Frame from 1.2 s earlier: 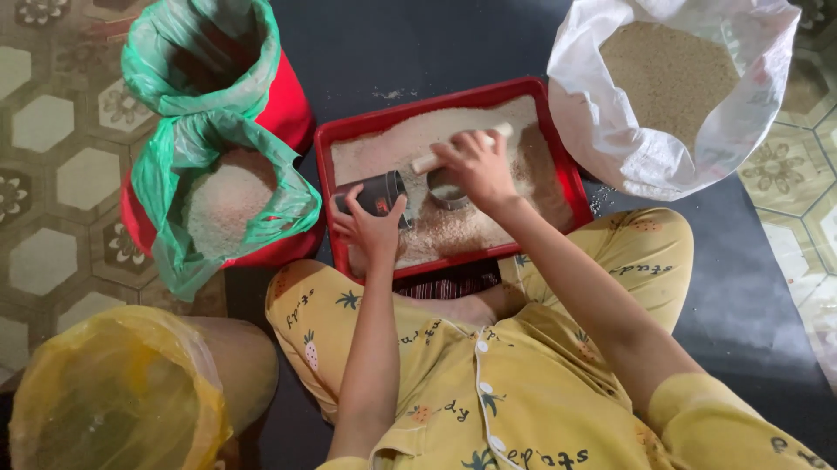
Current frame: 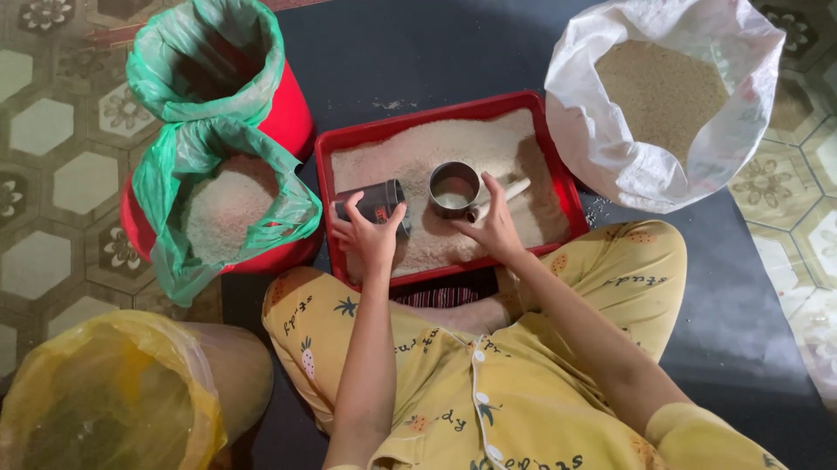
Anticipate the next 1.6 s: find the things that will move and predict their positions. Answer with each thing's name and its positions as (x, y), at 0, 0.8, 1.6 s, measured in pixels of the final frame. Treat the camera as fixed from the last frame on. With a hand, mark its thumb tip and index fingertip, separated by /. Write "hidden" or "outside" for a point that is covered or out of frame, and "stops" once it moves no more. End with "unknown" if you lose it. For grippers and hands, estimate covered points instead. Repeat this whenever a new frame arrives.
small metal cup: (454, 188) (323, 71) (344, 88)
right hand: (452, 224)/(483, 174) (291, 114)/(253, 86) (346, 109)/(339, 77)

